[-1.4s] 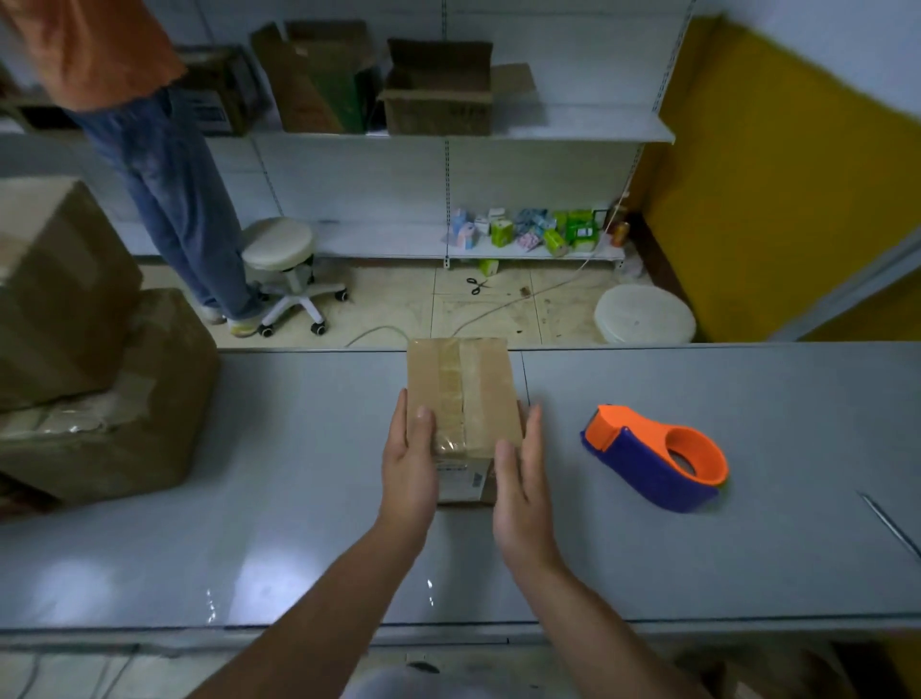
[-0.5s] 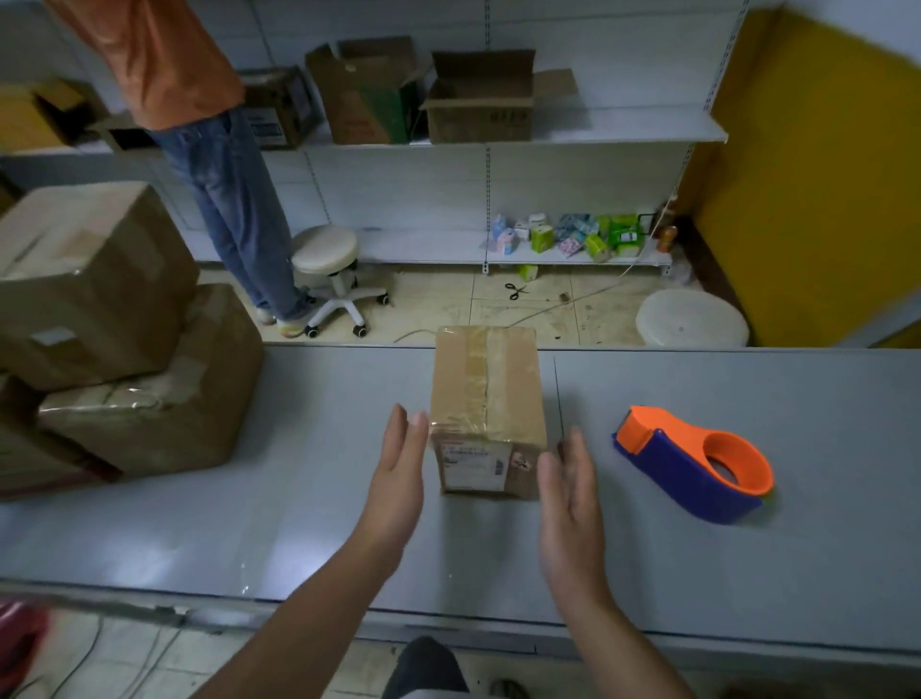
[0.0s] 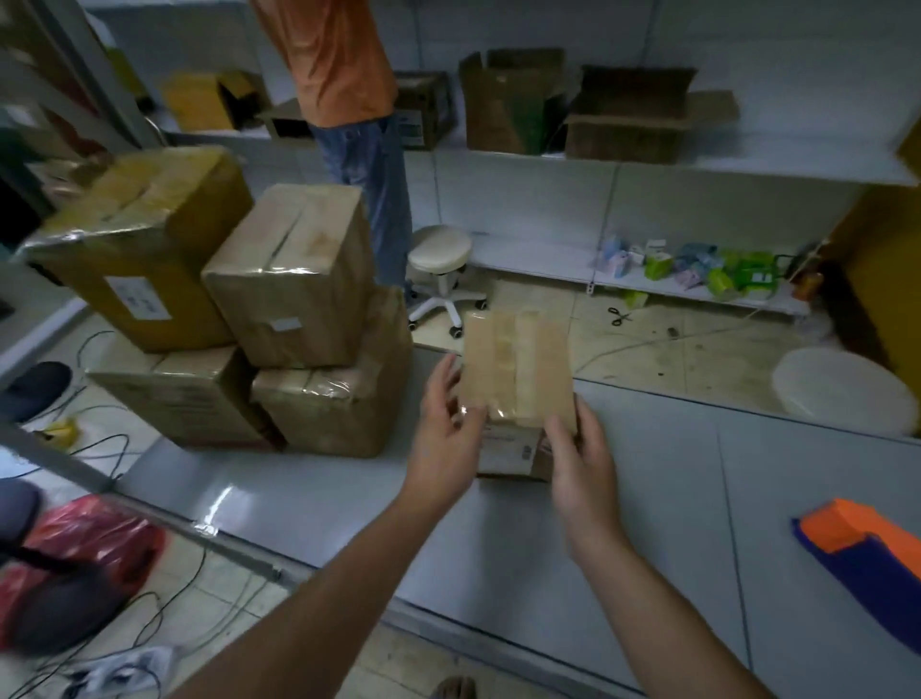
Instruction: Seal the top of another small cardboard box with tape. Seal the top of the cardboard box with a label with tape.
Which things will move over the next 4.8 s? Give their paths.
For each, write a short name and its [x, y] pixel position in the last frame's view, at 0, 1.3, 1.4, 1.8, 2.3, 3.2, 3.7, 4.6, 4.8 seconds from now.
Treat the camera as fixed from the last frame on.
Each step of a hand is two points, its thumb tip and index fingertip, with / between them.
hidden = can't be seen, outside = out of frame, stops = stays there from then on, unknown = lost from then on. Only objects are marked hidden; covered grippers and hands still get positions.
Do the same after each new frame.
small taped cardboard box: [515, 389] hidden hidden hidden hidden [418, 368] stops
printed cardboard box with white label: hidden outside outside outside outside outside [815, 517] [656, 428] [655, 427]
left hand: [483, 393]/[470, 355] outside outside outside outside outside [767, 543]/[687, 493] [644, 377]/[591, 336] [640, 385]/[599, 327]
right hand: [546, 415]/[549, 389] outside outside outside outside outside outside [775, 382]/[768, 375] [755, 395]/[777, 372]

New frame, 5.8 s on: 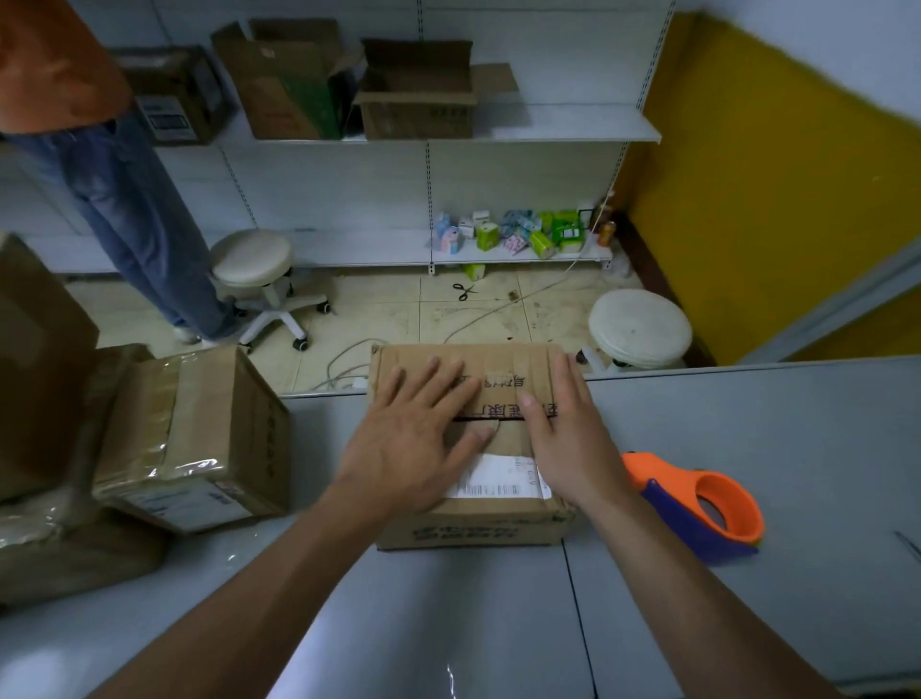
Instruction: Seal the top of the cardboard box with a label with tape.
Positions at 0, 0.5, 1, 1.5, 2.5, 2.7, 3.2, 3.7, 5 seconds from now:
orange and blue tape dispenser: [695, 506] [664, 501] [669, 499] [709, 440] [550, 448] [554, 443] [546, 441] [628, 419] [606, 388]
left hand: [491, 421]/[479, 364] [489, 418]/[475, 368] [490, 422]/[475, 369] [490, 422]/[476, 367] [515, 384]/[508, 382] [501, 398]/[498, 405] [451, 379]/[467, 379] [331, 318]/[338, 320] [359, 421]/[376, 430]
right hand: [524, 387]/[558, 341] [669, 474]/[695, 492] [671, 540]/[699, 521] [756, 439]/[716, 432] [614, 484]/[535, 456] [619, 478]/[539, 464] [628, 495]/[556, 497] [695, 459]/[631, 444] [614, 405]/[604, 406]

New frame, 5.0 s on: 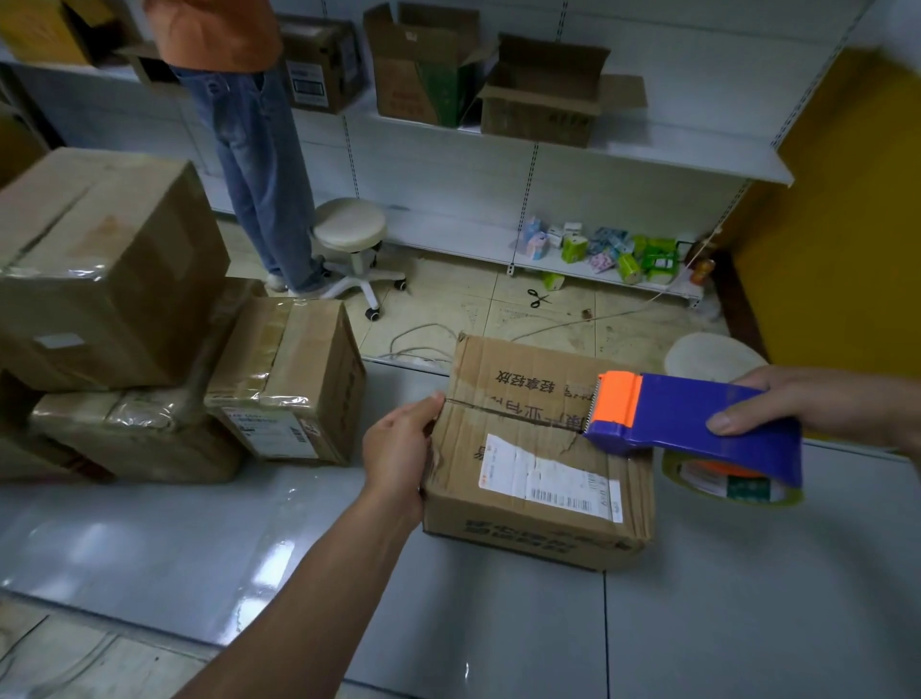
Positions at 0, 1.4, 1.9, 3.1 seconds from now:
orange and blue tape dispenser: [695, 429] [707, 438] [730, 441] [872, 513]
left hand: [440, 398]/[452, 410] [504, 502]/[552, 355] [507, 505]/[538, 357] [515, 509]/[540, 358]
right hand: [722, 448]/[694, 446] [742, 461]/[702, 448] [771, 455]/[717, 452] outside/[848, 518]

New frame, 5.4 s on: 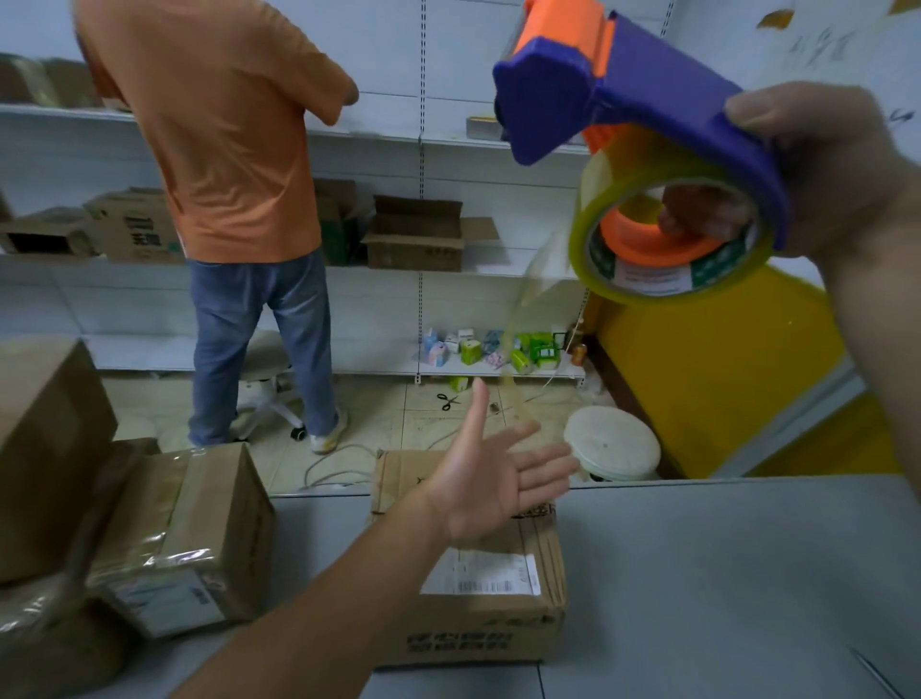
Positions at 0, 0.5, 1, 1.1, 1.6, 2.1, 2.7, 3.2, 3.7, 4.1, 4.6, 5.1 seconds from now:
printed cardboard box with white label: [468, 559] [468, 559] [468, 559] [468, 559] [468, 559] [468, 559] [468, 559] [468, 559] [467, 544] [471, 541] [473, 542] [486, 540]
orange and blue tape dispenser: hidden hidden hidden hidden [613, 482] [599, 495] [597, 501] [596, 503] [612, 506] [631, 504] [616, 520] [612, 522]

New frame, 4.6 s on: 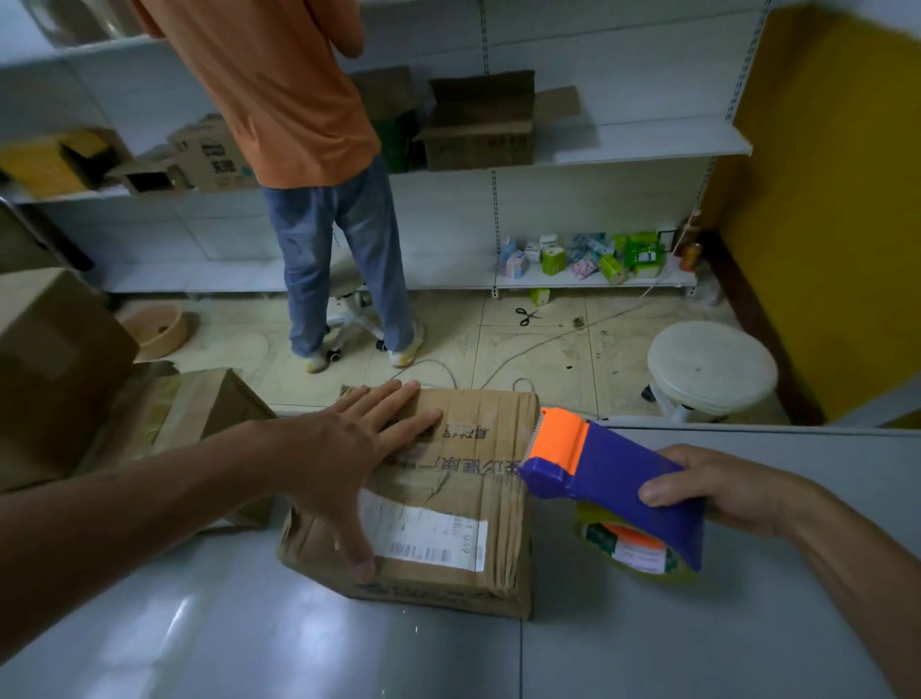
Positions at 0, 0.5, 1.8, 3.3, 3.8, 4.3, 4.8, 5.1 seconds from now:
printed cardboard box with white label: [417, 497] [417, 500] [447, 461] [453, 459] [443, 490] [454, 480] [478, 495] [483, 494]
orange and blue tape dispenser: [616, 487] [612, 489] [607, 596] [734, 667] [727, 651] [727, 644] [716, 647] [731, 668]
left hand: [374, 562]/[445, 399] [503, 532]/[509, 443] [497, 579]/[544, 451] [506, 569]/[552, 444] [470, 626]/[529, 497] [533, 563]/[541, 444] [527, 593]/[565, 500] [526, 617]/[566, 491]
right hand: [643, 511]/[612, 508] [646, 518]/[610, 511] [655, 656]/[616, 612] [730, 660]/[779, 695] outside outside [695, 695]/[737, 667] [659, 583]/[687, 577]

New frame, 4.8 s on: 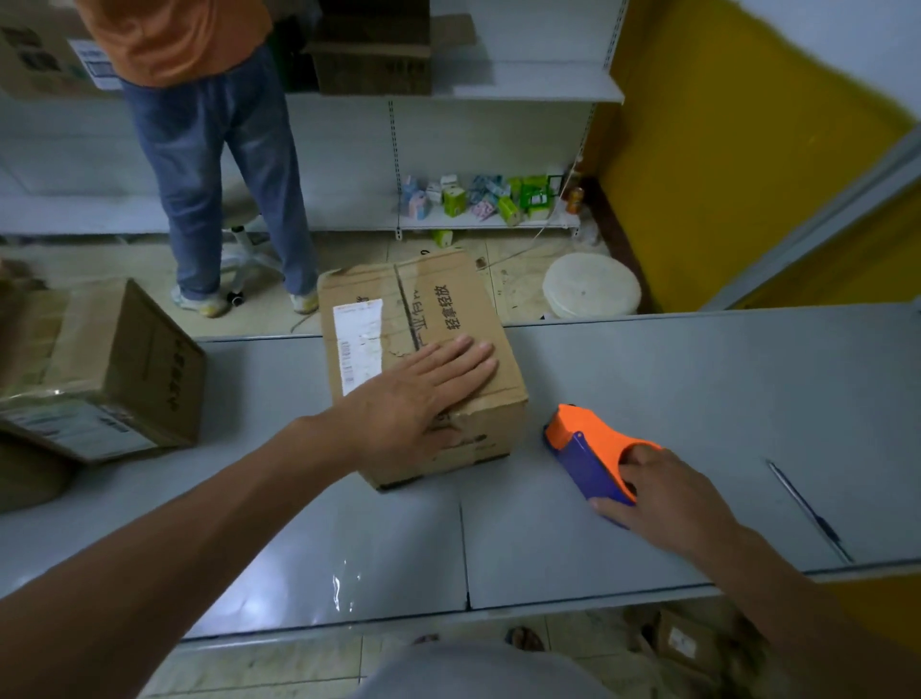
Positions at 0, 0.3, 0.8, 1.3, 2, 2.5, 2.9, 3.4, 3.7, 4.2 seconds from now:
orange and blue tape dispenser: [602, 458] [612, 463] [612, 463] [612, 463] [612, 463] [601, 459] [606, 458] [666, 415] [607, 435] [487, 443]
left hand: [469, 429]/[496, 350] [468, 450]/[497, 343] [430, 427]/[416, 331] [443, 306]/[423, 258] [464, 264]/[428, 284] [465, 386]/[461, 329] [472, 384]/[461, 327] [477, 387]/[462, 329] [473, 373]/[470, 339] [465, 384]/[465, 390]
right hand: [589, 490]/[615, 471] [566, 400]/[584, 399] [433, 414]/[437, 373] [378, 423]/[408, 382] [374, 430]/[418, 371] [600, 459]/[621, 449] [590, 508]/[624, 494] [731, 411]/[663, 392] [649, 425]/[602, 426] [569, 505]/[479, 456]

